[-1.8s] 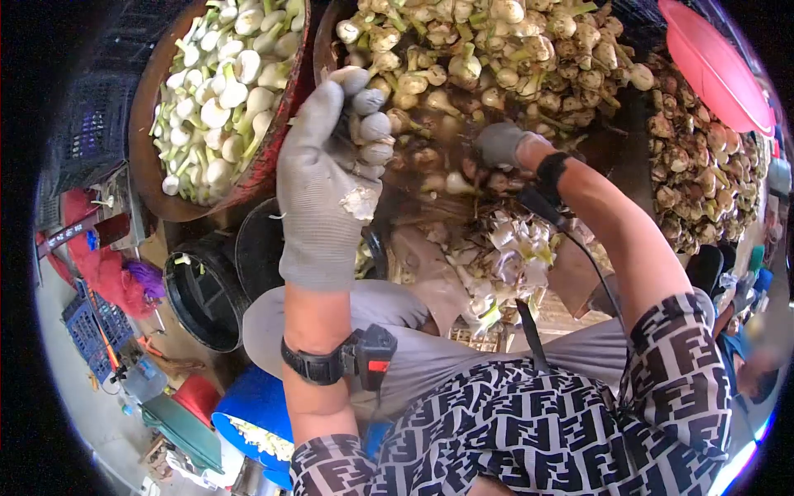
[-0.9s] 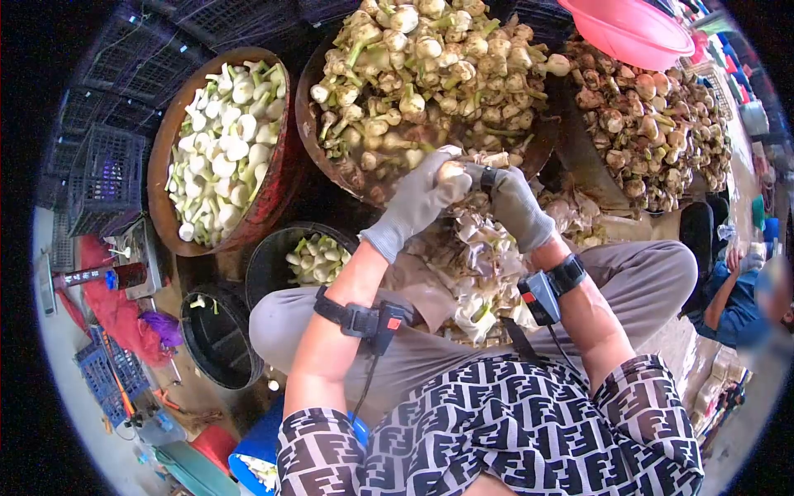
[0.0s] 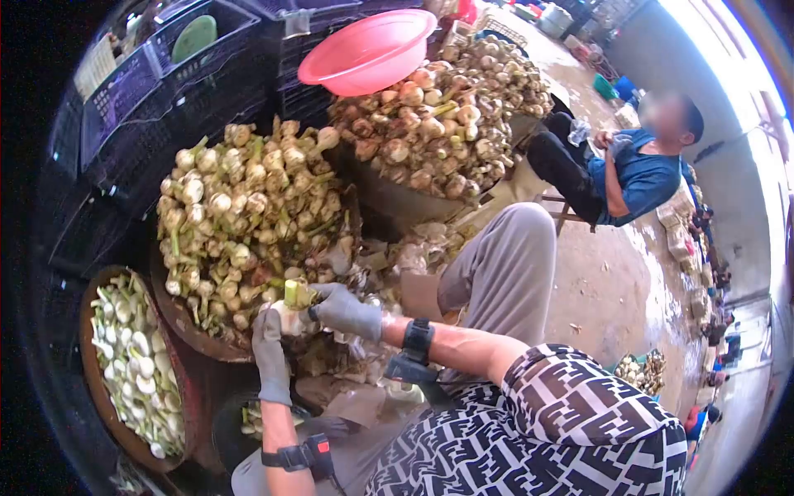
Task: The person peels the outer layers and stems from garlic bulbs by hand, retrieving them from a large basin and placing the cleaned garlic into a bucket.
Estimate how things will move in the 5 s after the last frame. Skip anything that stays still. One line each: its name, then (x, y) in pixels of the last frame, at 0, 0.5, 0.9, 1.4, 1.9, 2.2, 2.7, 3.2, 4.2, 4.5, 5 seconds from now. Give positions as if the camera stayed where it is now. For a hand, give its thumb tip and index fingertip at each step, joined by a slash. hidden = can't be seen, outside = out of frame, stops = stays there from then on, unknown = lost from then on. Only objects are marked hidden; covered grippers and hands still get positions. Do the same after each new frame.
small dark-handled knife: (310, 315) (322, 310) (326, 304) (361, 258) hidden hidden hidden (300, 295) (314, 302) (314, 312) hidden
garlic bulb with stem: (290, 317) (292, 320) (294, 313) (288, 323) (190, 312) hidden hidden hidden hidden hidden hidden
garlic bulb with stem: hidden hidden hidden hidden hidden hidden (279, 286) (284, 306) (272, 319) (275, 325) (248, 425)
left hand: (272, 312)/(272, 304) (262, 313)/(284, 304) (266, 308)/(266, 299) (260, 314)/(267, 307) (183, 336)/(194, 324) (149, 340)/(157, 320) (169, 311)/(178, 299) (299, 318)/(269, 293) (248, 310)/(280, 313) (270, 310)/(266, 309) (248, 400)/(240, 382)
right hand: (303, 314)/(294, 303) (319, 319)/(315, 319) (321, 315)/(318, 312) (344, 273)/(333, 269) (383, 327)/(371, 316) (298, 272)/(291, 274) (289, 286)/(288, 285) (284, 293)/(287, 294) (302, 318)/(292, 310) (303, 314)/(293, 310) (378, 311)/(370, 303)

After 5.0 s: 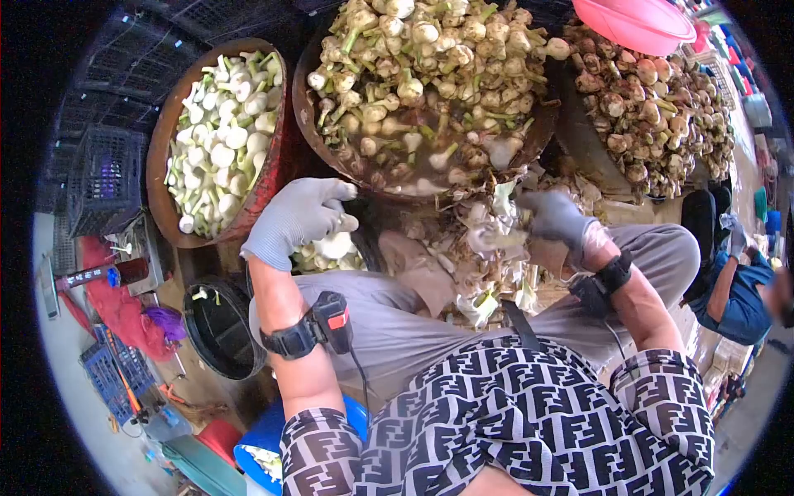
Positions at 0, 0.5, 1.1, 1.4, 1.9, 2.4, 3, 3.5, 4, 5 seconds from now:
small dark-handled knife: hidden hidden (477, 134) (485, 158) (476, 171) (487, 176) (536, 184) (470, 183) (468, 173) (464, 154)
garlic bulb with stem: hidden hidden (437, 136) (458, 152) (442, 154) (442, 155) (430, 164) (435, 172) (347, 250) hidden
left hand: (355, 219)/(357, 196) (397, 168)/(383, 147) (442, 162)/(434, 117) (462, 172)/(450, 125) (424, 131)/(453, 146) (431, 132)/(419, 135) (409, 150)/(416, 134) (418, 151)/(426, 148) (368, 177)/(355, 158) (440, 172)/(432, 129)
right hand: (528, 222)/(523, 210) (450, 155)/(447, 155) (461, 124)/(451, 127) (474, 140)/(469, 142) (467, 165)/(461, 150) (471, 170)/(465, 159) (519, 210)/(513, 203) (459, 177)/(460, 171) (487, 172)/(478, 166) (447, 141)/(446, 142)

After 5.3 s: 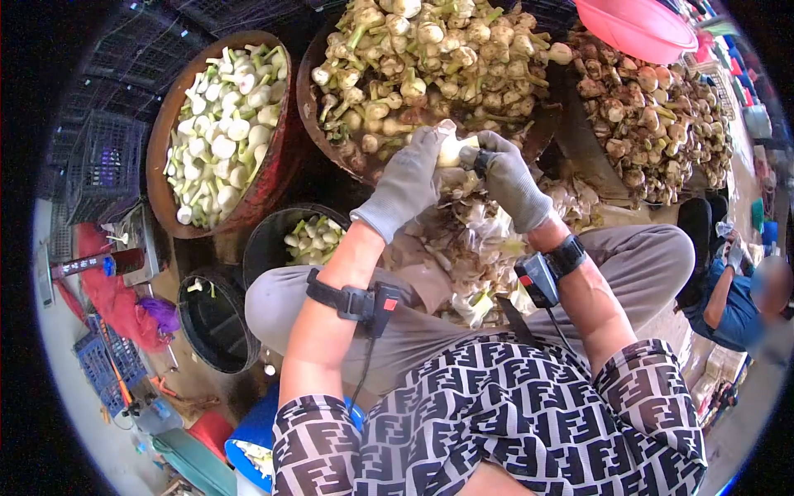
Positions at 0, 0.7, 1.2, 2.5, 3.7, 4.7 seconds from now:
small dark-handled knife: (478, 160) (483, 168) (527, 160) hidden (475, 174) (529, 163)
garlic bulb with stem: (449, 148) (435, 153) (447, 164) hidden hidden hidden
garlic bulb with stem: hidden hidden hidden (448, 153) (439, 158) (452, 168)
left hand: (453, 169)/(446, 128) (419, 128)/(431, 150) (439, 148)/(441, 144) (413, 157)/(399, 121) (425, 129)/(455, 141) (446, 152)/(443, 145)
right hand: (465, 144)/(463, 146) (465, 176)/(460, 161) (499, 169)/(490, 160) (465, 157)/(455, 150) (485, 165)/(477, 155) (491, 177)/(496, 158)

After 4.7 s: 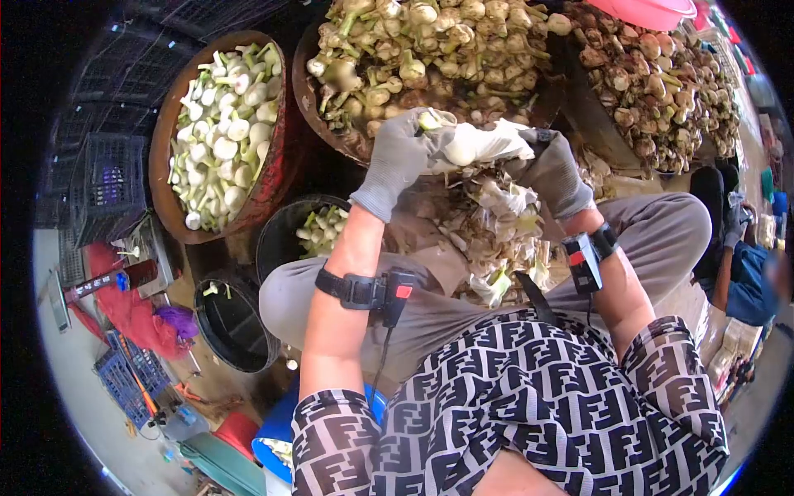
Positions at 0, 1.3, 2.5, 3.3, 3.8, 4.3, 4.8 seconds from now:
left hand: (452, 130)/(448, 123) (360, 100)/(341, 82) (448, 184)/(436, 162) (482, 218)/(465, 202) (744, 296)/(767, 279) (761, 292)/(774, 287) (742, 253)/(753, 247)
right hand: (501, 153)/(503, 133) (478, 134)/(477, 128) (479, 156)/(484, 154) (478, 147)/(480, 141) (475, 146)/(479, 146) (477, 144)/(482, 146) (482, 142)/(487, 146)

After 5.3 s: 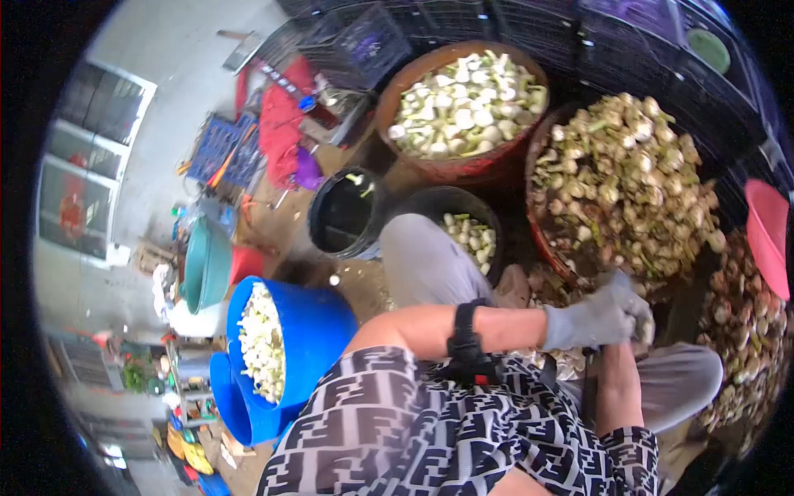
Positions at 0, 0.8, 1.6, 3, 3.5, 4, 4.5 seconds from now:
left hand: (628, 335)/(642, 337) (629, 324)/(639, 316) (686, 471)/(709, 462) (645, 286)/(654, 281) (607, 275)/(617, 273) (597, 284)/(608, 280) (609, 287)/(617, 287)

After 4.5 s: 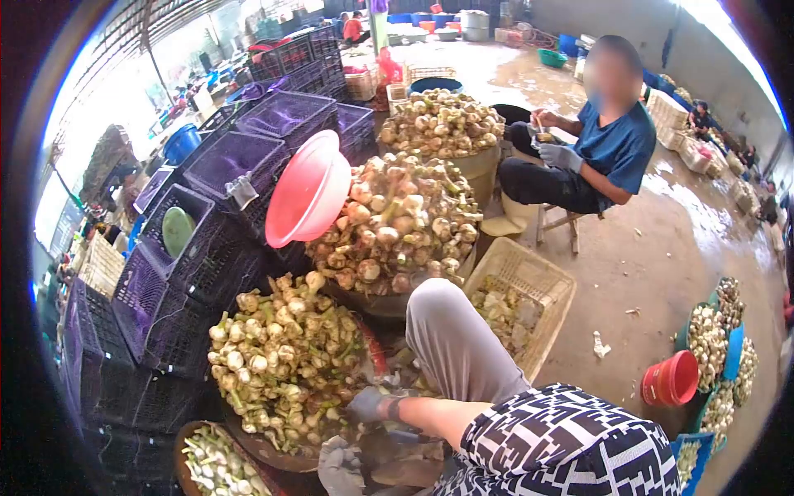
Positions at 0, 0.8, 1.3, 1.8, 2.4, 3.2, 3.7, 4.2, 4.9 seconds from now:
small dark-handled knife: hidden hidden hidden hidden (324, 424) hidden hidden (308, 440) (335, 417)
pinkish garlic bulb with stem: hidden hidden hidden hidden (319, 440) (315, 433) (313, 427) (304, 450) (314, 434)
left hand: (341, 449)/(340, 441) (275, 437)/(275, 430) (265, 445)/(265, 444) (310, 437)/(284, 428) (333, 446)/(301, 435) (317, 445)/(309, 432) (323, 450)/(309, 440) (294, 454)/(298, 445) (312, 438)/(313, 428)
right hand: (359, 413)/(359, 411) (367, 410)/(369, 407) (344, 397)/(341, 391) (339, 402)/(340, 403) (319, 424)/(322, 423) (320, 434)/(319, 435) (335, 413)/(327, 406) (301, 442)/(300, 443) (332, 415)/(317, 410)

